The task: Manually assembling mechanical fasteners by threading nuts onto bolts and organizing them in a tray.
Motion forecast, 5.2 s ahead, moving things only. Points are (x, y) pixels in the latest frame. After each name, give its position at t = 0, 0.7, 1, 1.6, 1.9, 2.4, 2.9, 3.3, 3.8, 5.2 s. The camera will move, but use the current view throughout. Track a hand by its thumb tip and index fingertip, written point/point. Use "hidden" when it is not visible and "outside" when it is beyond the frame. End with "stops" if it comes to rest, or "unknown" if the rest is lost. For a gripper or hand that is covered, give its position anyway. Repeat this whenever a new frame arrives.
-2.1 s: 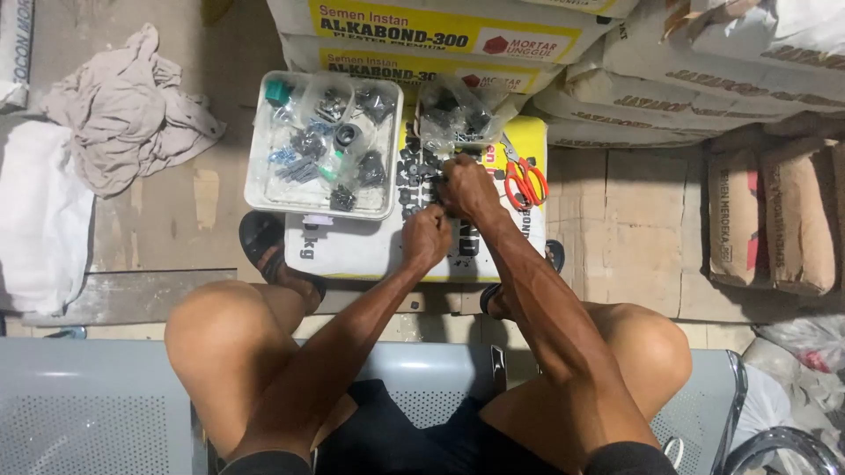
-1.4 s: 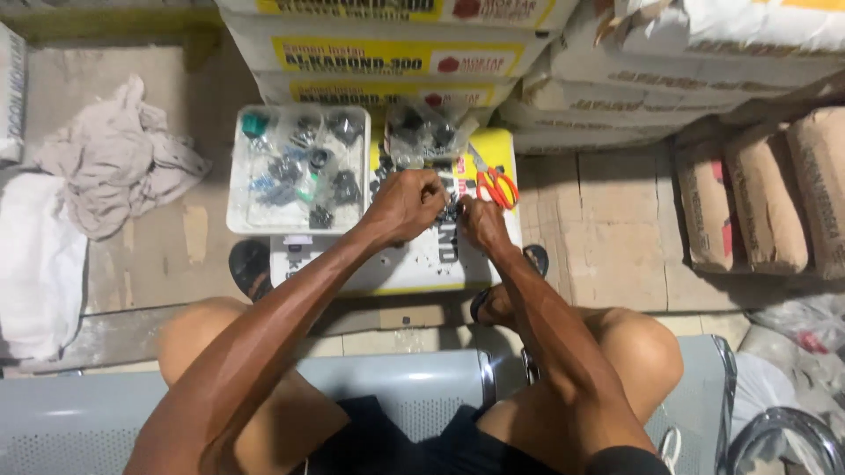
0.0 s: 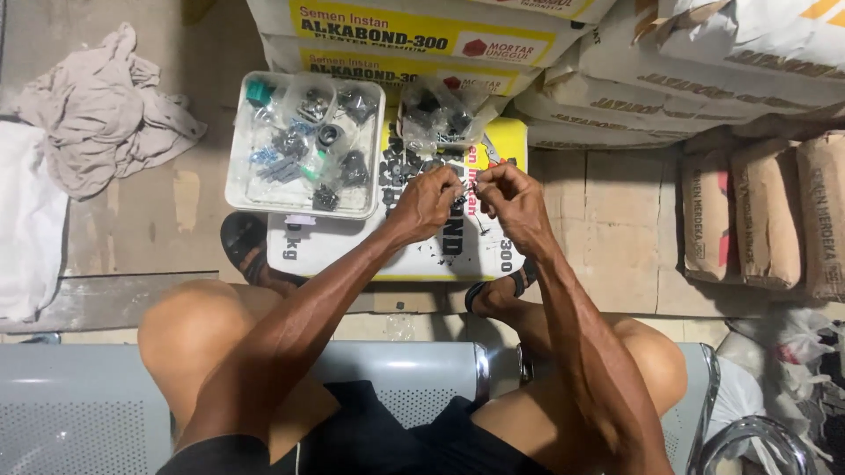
small metal screw with washer: (477, 182) (458, 195) (474, 209) (481, 231) hidden hidden hidden hidden hidden hidden
small metal screw with washer: hidden hidden hidden hidden hidden (472, 198) (464, 189) (461, 201) (494, 229) hidden
left hand: (457, 189)/(458, 190) (457, 185)/(457, 188) (428, 189)/(424, 194) (428, 228)/(425, 232) (444, 227)/(444, 226) (456, 195)/(458, 201) (456, 188)/(460, 180) (459, 198)/(459, 191) (420, 228)/(419, 228) (451, 194)/(462, 196)
right hand: (481, 187)/(479, 180) (462, 197)/(468, 185) (474, 223)/(479, 210) (492, 240)/(499, 223) (489, 226)/(492, 220) (482, 201)/(485, 189) (471, 191)/(476, 190) (463, 206)/(462, 198) (496, 233)/(498, 225) (473, 190)/(473, 176)

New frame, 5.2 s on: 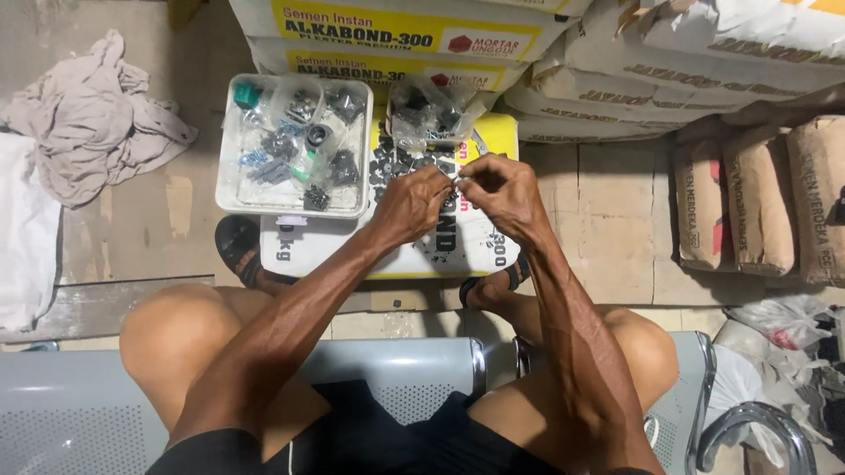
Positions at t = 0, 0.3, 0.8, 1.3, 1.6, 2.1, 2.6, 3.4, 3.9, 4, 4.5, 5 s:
small metal screw with washer: (457, 182) (462, 181) (455, 191) (447, 191) (454, 196) (481, 229) hidden hidden hidden hidden hidden hidden
small metal screw with washer: hidden hidden hidden hidden hidden hidden hidden (465, 191) (483, 222) hidden hidden hidden
left hand: (441, 190)/(451, 191) (451, 190)/(451, 196) (439, 194)/(438, 204) (433, 193)/(436, 203) (450, 192)/(454, 185) (417, 219)/(417, 224) (412, 212)/(410, 215) (464, 183)/(462, 183) (416, 219)/(415, 218) (410, 219)/(413, 217) (432, 205)/(437, 203) (429, 203)/(436, 204)
right hand: (461, 185)/(461, 171) (470, 177)/(470, 170) (463, 196)/(465, 194) (455, 188)/(450, 186) (457, 204)/(460, 193) (483, 237)/(485, 228) (460, 192)/(460, 184) (463, 190)/(469, 183) (484, 228)/(483, 216) (482, 226)/(476, 223) (462, 201)/(457, 197) (458, 207)/(460, 197)

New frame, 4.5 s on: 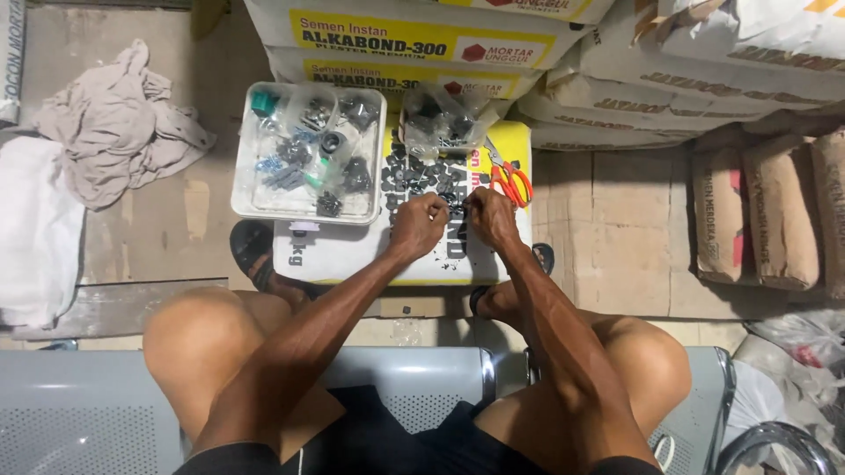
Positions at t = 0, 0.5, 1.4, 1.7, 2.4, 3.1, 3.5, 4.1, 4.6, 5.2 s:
small metal screw with washer: hidden hidden (476, 185) (465, 191) (467, 209) hidden hidden hidden hidden hidden
left hand: (443, 211)/(448, 209) (439, 209)/(446, 209) (453, 193)/(454, 199) (454, 195)/(457, 203) (441, 191)/(449, 189) (424, 217)/(425, 216) (455, 199)/(463, 189) (453, 204)/(454, 207) (448, 188)/(448, 194) (435, 190)/(431, 195)
right hand: (473, 207)/(467, 202) (469, 213)/(471, 203) (489, 193)/(485, 181) (468, 201)/(464, 191) (471, 215)/(480, 210) (458, 213)/(459, 205) (480, 200)/(475, 189) (468, 204)/(466, 198) (454, 200)/(461, 193) (441, 235)/(434, 235)

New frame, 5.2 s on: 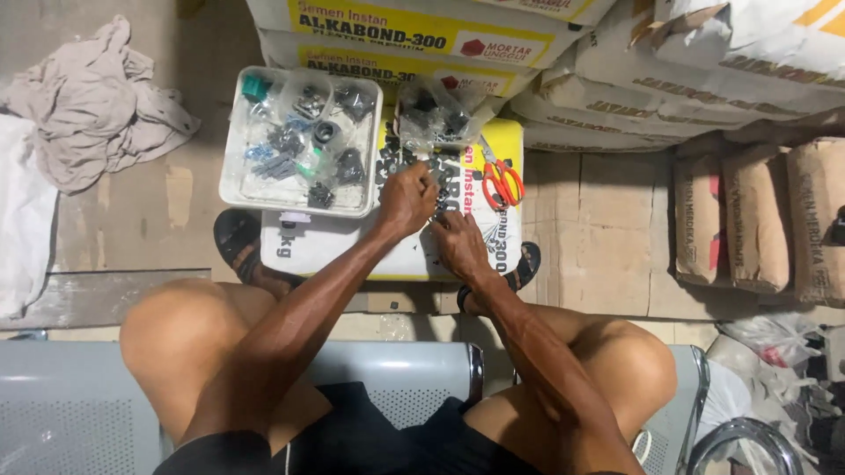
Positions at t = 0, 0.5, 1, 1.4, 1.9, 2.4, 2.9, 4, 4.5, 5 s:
round dark capped fastener: hidden hidden hidden (470, 195) (477, 184) (475, 175) (462, 172) (459, 193) (463, 192) (459, 199)
left hand: (437, 187)/(433, 192) (442, 191)/(447, 197) (433, 192)/(432, 197) (466, 186)/(464, 188) (470, 177)/(470, 182) (467, 171)/(472, 166) (454, 169)/(456, 169) (452, 194)/(458, 191) stops
right hand: (440, 232)/(434, 232) (468, 204)/(465, 200) (457, 210)/(457, 213) (477, 198)/(476, 196) (484, 187)/(481, 186) (483, 174)/(483, 167) (467, 181)/(461, 172) (460, 201)/(464, 197) stops

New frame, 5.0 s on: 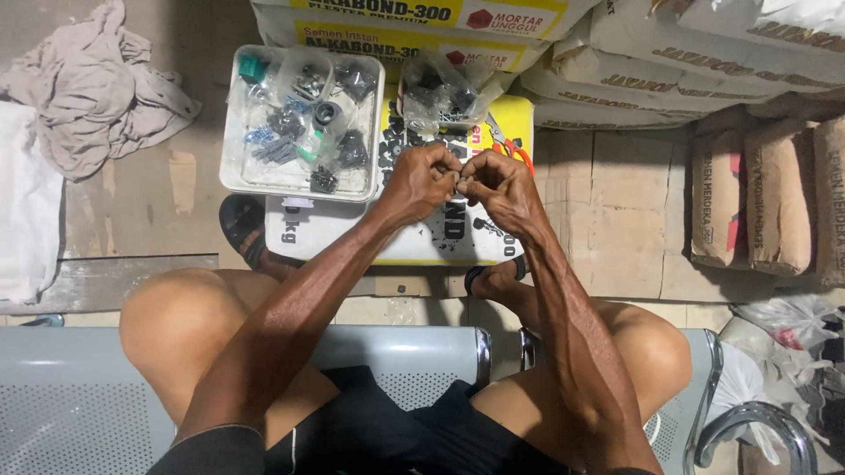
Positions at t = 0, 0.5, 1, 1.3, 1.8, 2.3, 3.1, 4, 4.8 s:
round dark capped fastener: (459, 179) (488, 206) hidden hidden hidden hidden hidden hidden hidden
left hand: (451, 176)/(458, 170) (432, 150)/(440, 146) (444, 182)/(445, 178) (436, 194)/(439, 192) (437, 197)/(443, 200) (460, 178)/(462, 178) (444, 158)/(448, 159) (450, 176)/(455, 182) (428, 159)/(433, 163)
right hand: (459, 185)/(463, 176) (483, 207)/(484, 201) (467, 174)/(463, 164) (465, 196)/(462, 192) (460, 181)/(459, 180) (472, 179)/(468, 176) (472, 174)/(475, 167) (464, 183)/(461, 173) (457, 168)/(455, 169)

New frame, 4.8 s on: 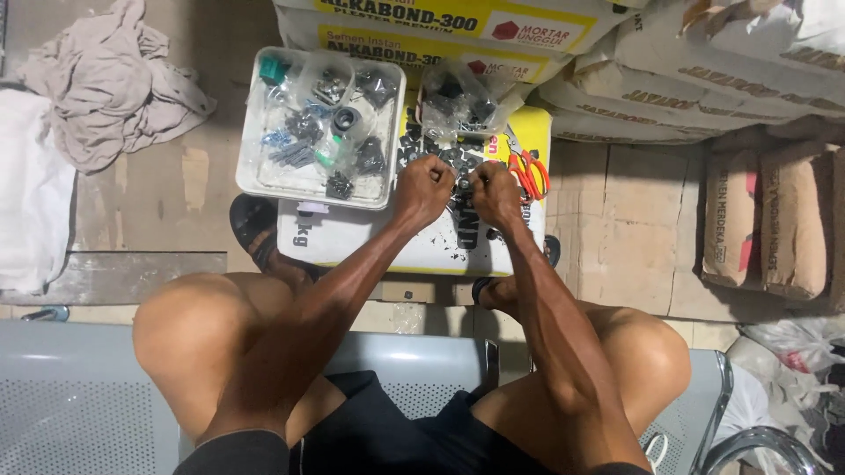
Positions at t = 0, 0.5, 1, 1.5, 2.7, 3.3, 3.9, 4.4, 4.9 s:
round dark capped fastener: hidden (487, 176) (484, 194) hidden hidden hidden hidden hidden hidden
left hand: (444, 172)/(449, 176) (480, 173)/(480, 176) (478, 181)/(475, 185) (479, 224)/(482, 235) (470, 197)/(471, 192) (475, 167)/(472, 171) (459, 183)/(457, 187) (451, 168)/(458, 175) (445, 164)/(449, 166)
right hand: (472, 180)/(470, 182) (496, 172)/(497, 157) (485, 197)/(491, 198) (493, 201)/(497, 200) (484, 190)/(480, 188) (484, 184)/(487, 182) (476, 205)/(475, 199) (491, 205)/(486, 206) (458, 184)/(458, 185)

